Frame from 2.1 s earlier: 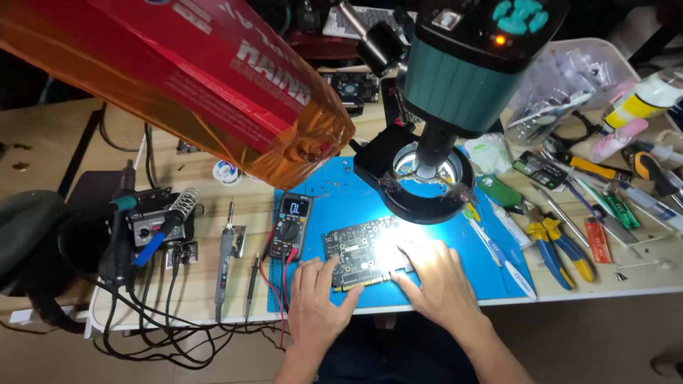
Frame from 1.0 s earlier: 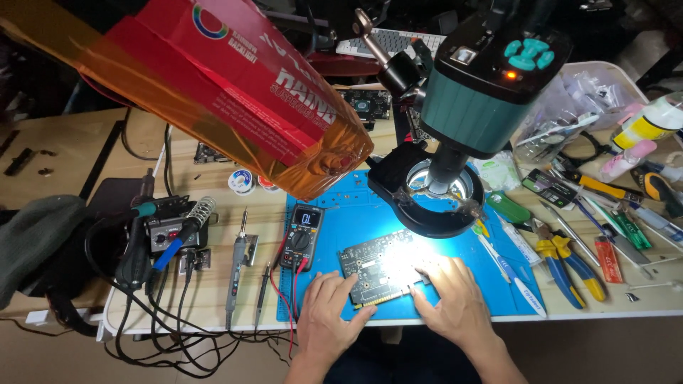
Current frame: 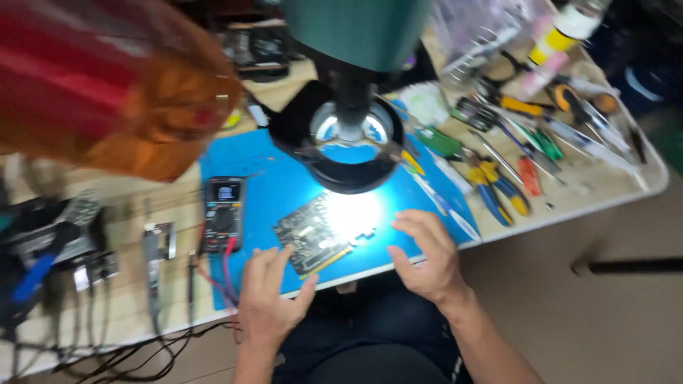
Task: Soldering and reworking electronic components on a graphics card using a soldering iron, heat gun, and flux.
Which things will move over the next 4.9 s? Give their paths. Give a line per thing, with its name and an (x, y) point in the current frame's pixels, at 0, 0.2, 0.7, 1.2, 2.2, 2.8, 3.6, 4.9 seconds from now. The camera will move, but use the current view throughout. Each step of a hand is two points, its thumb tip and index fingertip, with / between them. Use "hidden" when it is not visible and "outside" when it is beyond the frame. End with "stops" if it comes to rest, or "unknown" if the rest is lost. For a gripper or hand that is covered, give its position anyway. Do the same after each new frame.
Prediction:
translucent flux syringe: (454, 177) (454, 177) (455, 174) (487, 170) (365, 288) (370, 288) (370, 286) (369, 244)
left hand: (313, 275)/(291, 249) (314, 275)/(295, 249) (315, 278)/(300, 255) (214, 289)/(209, 275) (160, 310)/(138, 291) (160, 308)/(136, 289) (343, 282)/(350, 250) (357, 273)/(355, 240)
right hand: (391, 244)/(395, 225) (479, 222)/(476, 212) (461, 192)/(473, 180) (493, 208)/(496, 196) (381, 312)/(378, 304) (381, 311)/(383, 302) (401, 294)/(383, 283) (391, 273)/(382, 243)

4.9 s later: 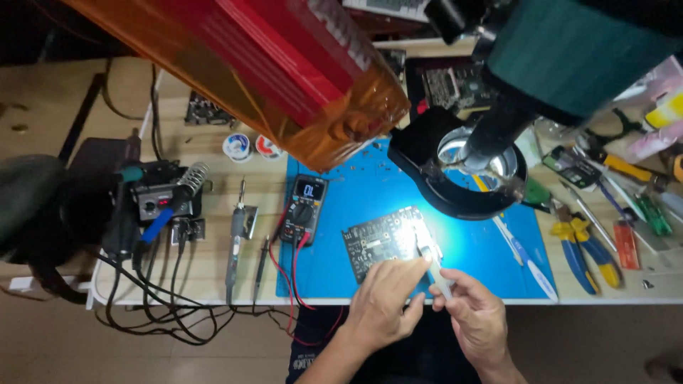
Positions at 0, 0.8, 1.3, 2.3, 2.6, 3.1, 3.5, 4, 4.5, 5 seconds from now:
translucent flux syringe: (435, 269) (436, 272) (437, 273) (437, 275) (438, 276) (439, 276) (438, 276) (439, 276) (439, 274) (459, 270)
right hand: (450, 303)/(444, 272) (450, 296)/(445, 268) (452, 295)/(445, 268) (452, 299)/(444, 272) (452, 300)/(444, 273) (452, 298)/(444, 272) (453, 298)/(445, 272) (452, 296)/(444, 271) (455, 297)/(446, 269) (458, 302)/(464, 274)

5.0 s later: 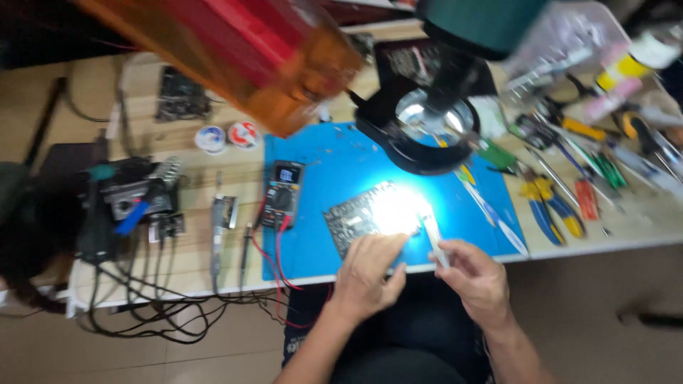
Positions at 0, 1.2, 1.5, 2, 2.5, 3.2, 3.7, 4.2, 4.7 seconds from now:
graphics card with bare back side up: (371, 217) (379, 220) (380, 218) (380, 217) (379, 216) (380, 218) (379, 223) (369, 224) (365, 229)
translucent flux syringe: (435, 240) hidden hidden hidden hidden hidden (520, 188) stops
left hand: (401, 262)/(406, 236) (389, 266)/(353, 200) (388, 255)/(351, 197) (386, 254)/(350, 197) (386, 253)/(350, 198) (387, 254)/(352, 200) (386, 260)/(351, 202) (351, 247)/(348, 242) (346, 246)/(339, 243)
right hand: (438, 271)/(442, 245) (486, 130)/(515, 59) (437, 109)/(448, 66) (428, 107)/(444, 63) (431, 105)/(441, 56) (430, 104)/(441, 64) (462, 268)/(455, 275) (671, 243)/(670, 237) outside

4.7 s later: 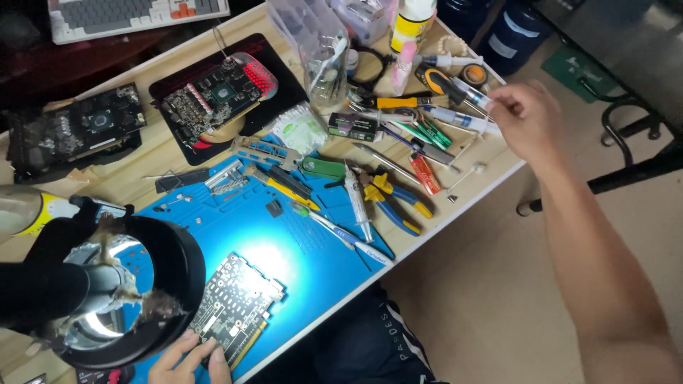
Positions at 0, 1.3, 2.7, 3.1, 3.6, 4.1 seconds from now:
graphics card with bare back side up: (235, 307) (244, 302) (246, 298) (250, 314) (237, 305) (240, 304)
left hand: (216, 345)/(211, 341) (224, 343)/(216, 334) (230, 336)/(225, 325) (226, 340)/(222, 330) (217, 340)/(213, 331) (219, 337)/(216, 331)
right hand: (491, 104)/(489, 99) (475, 75)/(461, 74) (438, 69)/(436, 65) (412, 103)/(413, 105) (419, 225)/(422, 219) (399, 227)/(392, 218)

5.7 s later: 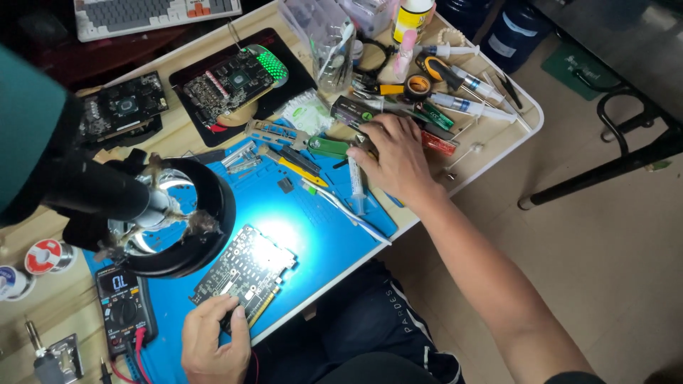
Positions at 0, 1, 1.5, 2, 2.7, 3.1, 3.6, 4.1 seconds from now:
clear plastic parts box with small bags: (370, 13) outside outside outside (344, 236) (336, 258) (339, 255) (346, 255)
right hand: (353, 150)/(363, 131) (354, 26)/(364, 12) (371, 9)/(367, 1) outside (387, 233)/(387, 241) (377, 253)/(356, 238) (390, 254)/(391, 248) (391, 250)/(390, 253)

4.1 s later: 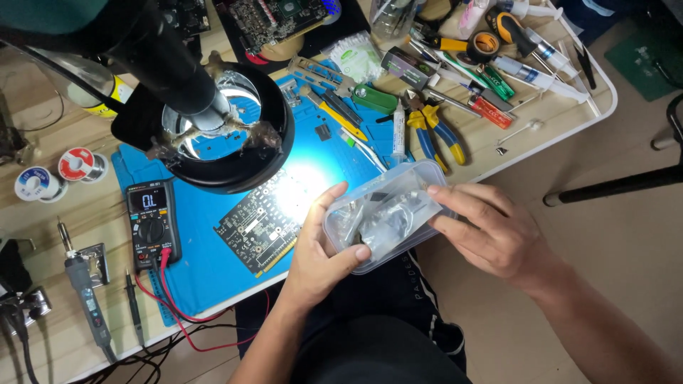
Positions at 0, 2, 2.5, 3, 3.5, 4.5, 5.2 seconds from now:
clear plastic parts box with small bags: (386, 215) hidden outside outside outside hidden hidden
small white spool of desoldering wick: hidden hidden hidden hidden (487, 62) (235, 356) outside

